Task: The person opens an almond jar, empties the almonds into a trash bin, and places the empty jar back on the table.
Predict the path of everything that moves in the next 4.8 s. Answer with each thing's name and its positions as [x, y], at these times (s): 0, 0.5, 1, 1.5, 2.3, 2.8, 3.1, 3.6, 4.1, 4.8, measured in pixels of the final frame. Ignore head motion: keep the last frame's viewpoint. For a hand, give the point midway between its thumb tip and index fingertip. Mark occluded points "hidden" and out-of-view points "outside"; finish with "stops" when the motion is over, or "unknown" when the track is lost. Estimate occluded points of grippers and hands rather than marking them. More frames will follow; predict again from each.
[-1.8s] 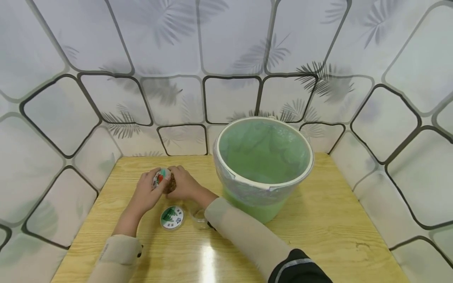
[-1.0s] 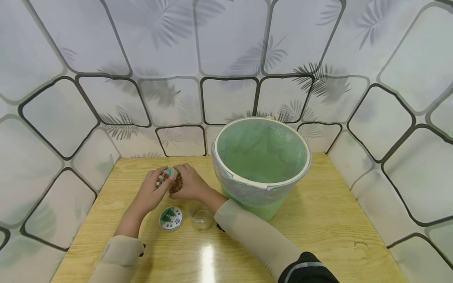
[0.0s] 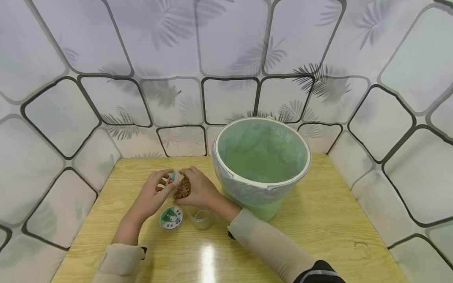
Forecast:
clear plastic almond jar: [181, 186] [183, 189] [185, 190] [186, 190] [190, 193] [190, 193] [190, 194] [190, 195] stops
round lid with teal and red label: [173, 179] [175, 182] [175, 183] [177, 184] [182, 187] [182, 187] [182, 188] [182, 191] stops
left hand: [176, 175] [178, 178] [179, 178] [181, 179] [184, 182] [185, 183] [186, 185] [186, 185] stops
right hand: [176, 187] [179, 189] [180, 189] [181, 190] [186, 193] [186, 194] [185, 196] [185, 198] stops

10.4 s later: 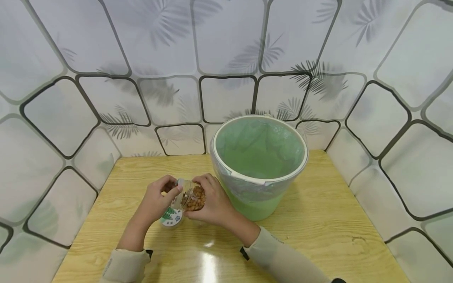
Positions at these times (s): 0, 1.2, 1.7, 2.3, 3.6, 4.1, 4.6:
clear plastic almond jar: [191, 197] [194, 200] [196, 201] [198, 204] stops
round lid with teal and red label: [176, 191] [170, 187] [167, 189] [162, 195] [158, 196] [160, 197] [161, 198]
left hand: [182, 186] [175, 182] [172, 184] [166, 191] stops
right hand: [188, 197] [191, 201] [193, 204] [194, 206] stops

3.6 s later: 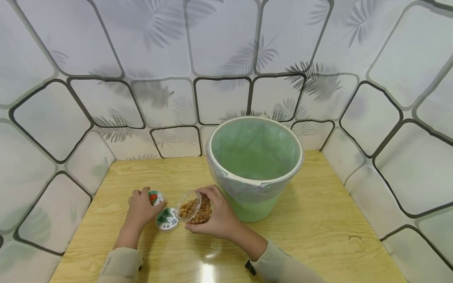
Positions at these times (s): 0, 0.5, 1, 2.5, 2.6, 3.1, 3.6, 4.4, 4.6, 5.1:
clear plastic almond jar: [195, 208] [196, 207] [196, 208] [198, 209] [199, 210] [200, 212] [203, 214] [208, 217] [209, 217] [212, 220]
left hand: [157, 195] [158, 195] [160, 195] [177, 183] [178, 180] [187, 173] [192, 169] [202, 165] [204, 164] [208, 162]
right hand: [190, 210] [192, 210] [193, 209] [195, 210] [196, 210] [196, 212] [199, 213] [204, 217] [206, 218] [209, 219]

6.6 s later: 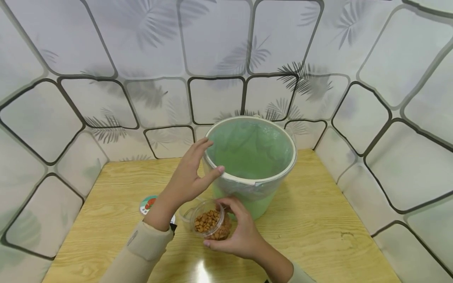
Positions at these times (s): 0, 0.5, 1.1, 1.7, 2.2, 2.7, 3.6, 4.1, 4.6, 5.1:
clear plastic almond jar: [212, 221] [212, 222] [213, 224] [213, 226] [221, 225] [228, 224] [252, 218] [265, 211] [274, 207] [285, 201]
left hand: [218, 155] [225, 153] [237, 155] [243, 156] stops
right hand: [209, 220] [209, 222] [210, 224] [211, 226] [220, 225] [227, 223] [251, 216] [263, 210] [272, 206] [282, 200]

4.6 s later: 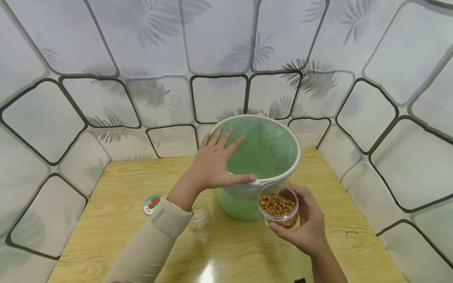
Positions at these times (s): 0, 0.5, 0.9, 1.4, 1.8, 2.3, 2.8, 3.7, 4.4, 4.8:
clear plastic almond jar: [279, 207] [290, 201] [298, 195] [309, 183] [316, 170] [320, 155] [320, 145] [310, 130] [304, 127] [300, 128]
right hand: [277, 206] [287, 200] [296, 194] [307, 180] [315, 168] [319, 154] [318, 144] [307, 130] [300, 128] [297, 129]

